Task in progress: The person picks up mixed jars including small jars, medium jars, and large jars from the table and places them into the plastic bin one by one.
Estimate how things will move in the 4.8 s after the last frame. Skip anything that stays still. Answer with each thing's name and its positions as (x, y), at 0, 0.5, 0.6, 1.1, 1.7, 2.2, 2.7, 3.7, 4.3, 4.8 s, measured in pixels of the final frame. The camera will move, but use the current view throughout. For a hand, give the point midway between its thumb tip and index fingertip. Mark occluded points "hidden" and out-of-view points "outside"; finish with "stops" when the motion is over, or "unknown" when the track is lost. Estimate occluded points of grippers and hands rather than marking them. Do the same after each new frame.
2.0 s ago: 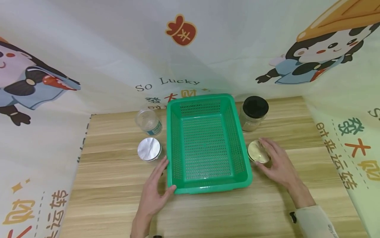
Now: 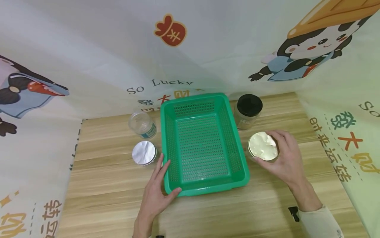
small jar with gold lid: (262, 147) (255, 144) (253, 143) (244, 146) (222, 156) (212, 159) (204, 161) (193, 170) (190, 169) (190, 168)
right hand: (251, 143) (243, 141) (241, 140) (232, 144) (212, 153) (202, 157) (197, 159) (187, 167) (184, 166) (185, 164)

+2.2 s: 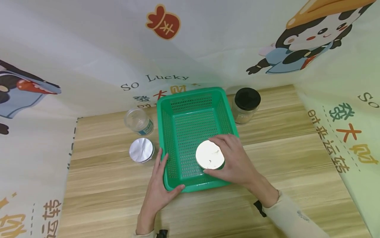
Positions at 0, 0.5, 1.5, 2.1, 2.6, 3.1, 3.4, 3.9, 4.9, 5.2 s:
small jar with gold lid: (210, 155) (203, 157) (192, 166) (188, 166) stops
right hand: (200, 154) (195, 155) (185, 164) (182, 162) (183, 161) (182, 161) (183, 157) (192, 153) (209, 143) (214, 134)

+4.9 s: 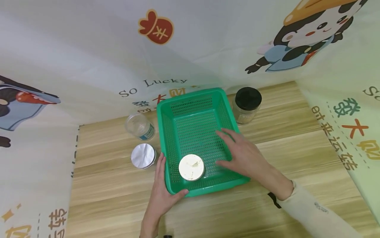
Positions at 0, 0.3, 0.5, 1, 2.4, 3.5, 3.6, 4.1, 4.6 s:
right hand: (210, 145) (215, 136) (219, 131) (224, 125) (231, 109) (237, 101) stops

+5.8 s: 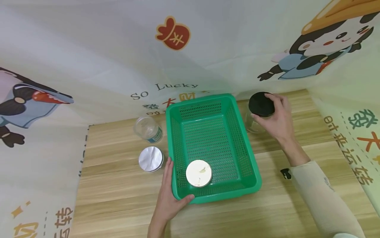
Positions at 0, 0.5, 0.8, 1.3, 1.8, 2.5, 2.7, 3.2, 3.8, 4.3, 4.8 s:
large clear jar with black lid: (259, 112) (262, 112) (262, 112) (264, 113) (266, 114) (263, 116) (262, 118) (255, 121) (248, 126) (245, 130) (243, 134)
right hand: (249, 106) (252, 106) (253, 106) (253, 106) (255, 107) (253, 111) (252, 113) (246, 119) (238, 123) (235, 127) (233, 130)

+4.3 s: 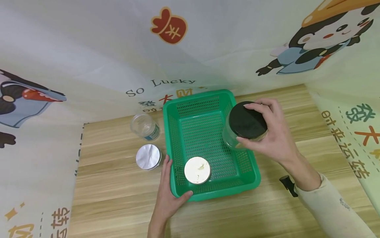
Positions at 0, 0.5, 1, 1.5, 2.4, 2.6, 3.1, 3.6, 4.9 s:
large clear jar with black lid: (244, 126) (242, 130) (239, 136) (238, 141) (232, 151) (231, 151) (230, 153) (227, 156) (226, 159)
right hand: (234, 123) (232, 127) (229, 132) (227, 137) (222, 147) (221, 147) (220, 150) (217, 154) (216, 157)

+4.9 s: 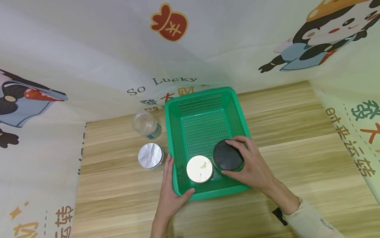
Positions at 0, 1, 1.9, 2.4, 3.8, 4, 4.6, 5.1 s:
left hand: (180, 170) (181, 169) (180, 169) (180, 169) (180, 170) (177, 169) (164, 170) (156, 167)
right hand: (218, 155) (217, 156) (219, 154) (226, 149) (236, 158) stops

